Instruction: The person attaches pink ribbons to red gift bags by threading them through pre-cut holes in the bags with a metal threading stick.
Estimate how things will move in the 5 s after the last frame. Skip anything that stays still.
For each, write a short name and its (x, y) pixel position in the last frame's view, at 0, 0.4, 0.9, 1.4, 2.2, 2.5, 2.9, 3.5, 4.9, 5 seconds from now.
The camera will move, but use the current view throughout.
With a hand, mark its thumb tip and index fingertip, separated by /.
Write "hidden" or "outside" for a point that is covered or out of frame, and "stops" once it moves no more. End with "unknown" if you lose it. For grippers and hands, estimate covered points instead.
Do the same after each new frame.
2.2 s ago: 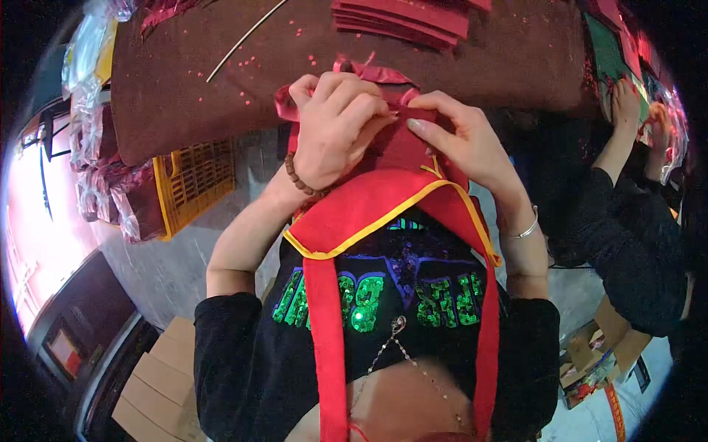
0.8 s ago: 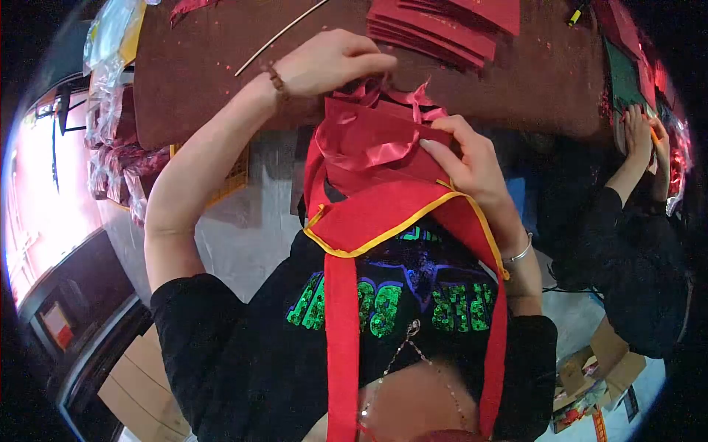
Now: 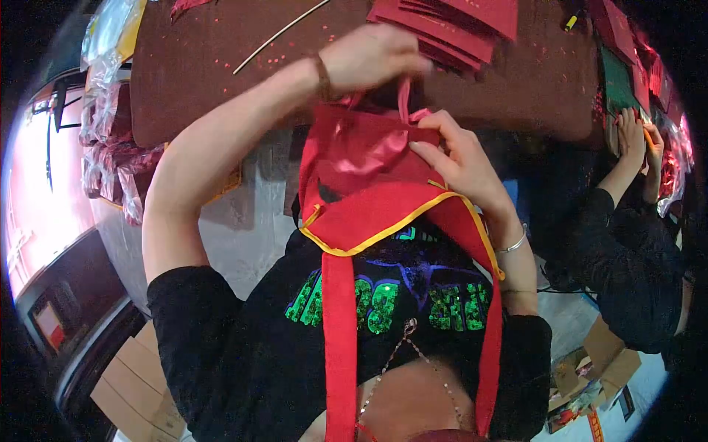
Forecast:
red gift bag with gold logo: (374, 149) (379, 137) (382, 130) (297, 71) (161, 87) (176, 78) stops
red gift bag with gold logo: (476, 13) (476, 13) (476, 13) (476, 13) outside outside outside (421, 128) (423, 157) (423, 158)
pink satin ribbon: (378, 152) (400, 103) (419, 96) (334, 36) (155, 53) (160, 49) stops
pink satin ribbon: hidden hidden hidden hidden hidden hidden outside (321, 28) (317, 57) (318, 58)
left hand: (423, 59)/(411, 61) outside/(358, 4) (367, 103)/(379, 78) (239, 88)/(240, 34) (209, 30)/(202, 28) outside (296, 40)/(312, 24) (364, 69)/(364, 67) (403, 112)/(397, 108) (403, 112)/(398, 108)
right hand: (414, 146)/(417, 128) (425, 137)/(431, 118) (431, 111)/(440, 93) (457, 81)/(467, 52) outside outside outside (439, 106)/(441, 88) (427, 121)/(415, 109) (427, 121)/(414, 108)

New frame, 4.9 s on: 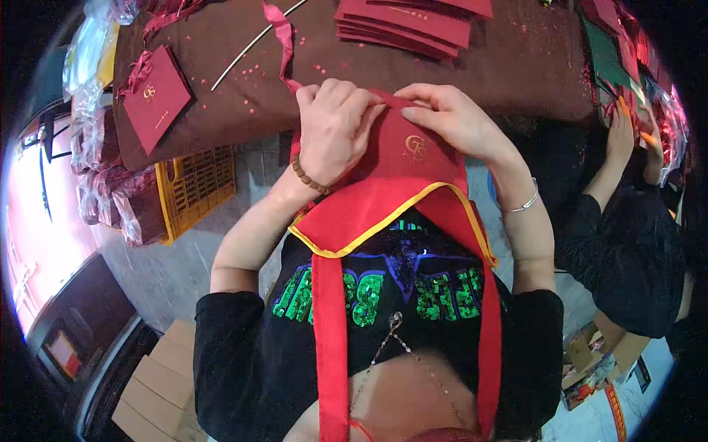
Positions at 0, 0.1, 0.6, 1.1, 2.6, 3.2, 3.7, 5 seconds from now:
red gift bag with gold logo: (404, 152) (404, 153) (405, 153) (404, 154) (403, 155) (410, 157) (400, 162) (388, 161)
pink satin ribbon: (287, 64) (287, 65) (287, 63) (289, 65) (290, 74) (296, 73) (291, 75) (350, 144)
left hand: (380, 108)/(373, 105) (380, 109)/(374, 105) (381, 109)/(379, 103) (386, 112)/(382, 108) (386, 128)/(382, 116) (390, 128)/(390, 119) (387, 114)/(382, 107) (377, 69)/(381, 63)
right hand: (406, 114)/(393, 103) (406, 114)/(392, 102) (407, 119)/(392, 104) (409, 122)/(393, 101) (402, 115)/(392, 104) (409, 119)/(399, 103) (406, 126)/(406, 110) (403, 139)/(398, 123)

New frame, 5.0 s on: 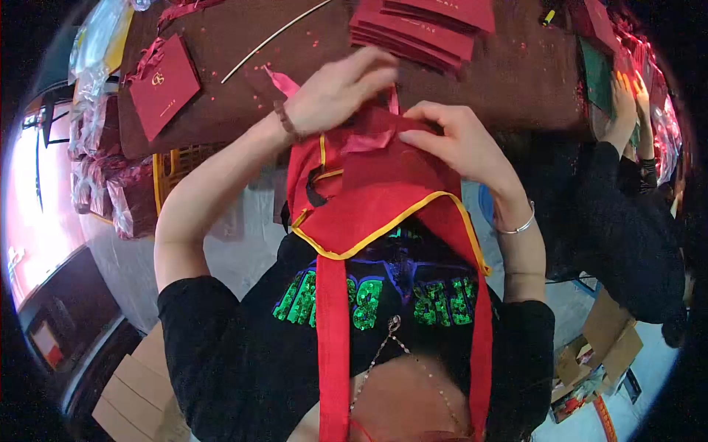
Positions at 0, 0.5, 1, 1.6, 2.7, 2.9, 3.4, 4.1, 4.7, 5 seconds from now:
pink satin ribbon: (356, 144) (354, 139) (316, 111) (275, 87) (362, 90) (364, 88) (371, 82) (410, 126) (370, 167) (366, 172)
left hand: (388, 73)/(390, 69) (381, 100)/(383, 94) (250, 119)/(271, 100) (139, 104)/(160, 64) (399, 131)/(387, 128) (404, 127)/(392, 124) (401, 138)/(398, 133) (404, 131)/(402, 118) (402, 113)/(393, 114) (404, 120)/(402, 125)
right hand: (407, 141)/(403, 126) (443, 149)/(444, 136) (440, 138)/(441, 129) (422, 130)/(422, 120) (424, 131)/(413, 121) (423, 130)/(412, 119) (426, 137)/(421, 117) (426, 139)/(421, 126) (426, 138)/(418, 126) (420, 140)/(415, 126)

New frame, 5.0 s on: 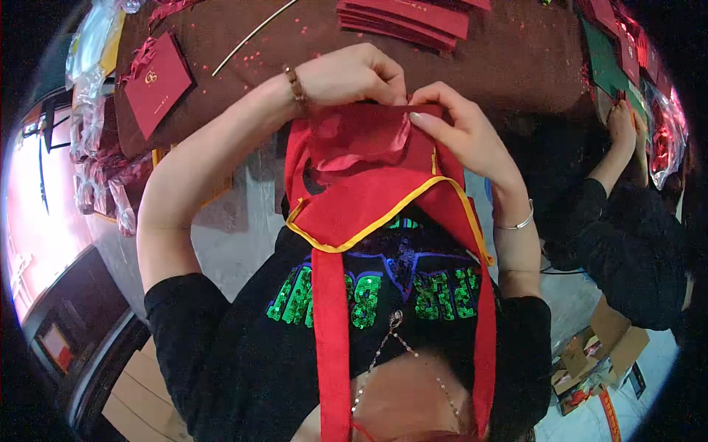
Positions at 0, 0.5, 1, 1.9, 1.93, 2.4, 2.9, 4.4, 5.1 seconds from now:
red gift bag with gold logo: (374, 141) (372, 143) (361, 144) (369, 139) (366, 139) (410, 109) (391, 134) (384, 133) (400, 134)
pink satin ribbon: (360, 158) (361, 146) (359, 112) (384, 103) (381, 102) (409, 22) (389, 42) (384, 43) (401, 54)
pink satin ribbon: hidden hidden hidden hidden hidden hidden hidden (231, 44) (248, 69)
left hand: (397, 103)/(396, 108) (396, 74)/(388, 81) (391, 7)/(392, 13) (357, 111)/(385, 109) (362, 107)/(392, 106) (366, 60)/(365, 58) (361, 100)/(356, 98) outside (347, 73)/(350, 70)
right hand: (415, 123)/(410, 108) (404, 127)/(402, 109) (400, 129)/(400, 105) (407, 109)/(420, 69) (406, 108)/(418, 68) (465, 66)/(464, 45) (401, 92)/(399, 81) (387, 102)/(394, 80) (403, 100)/(398, 93)

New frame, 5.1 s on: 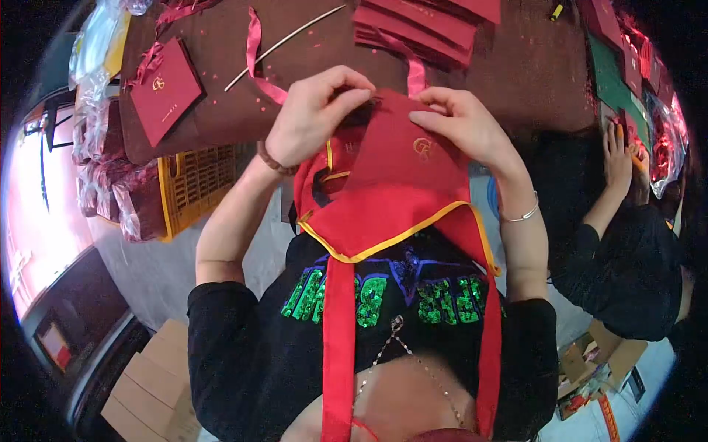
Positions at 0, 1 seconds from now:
pink satin ribbon: (263, 84) (280, 85)
left hand: (363, 92)/(365, 88) (398, 107)/(389, 104)

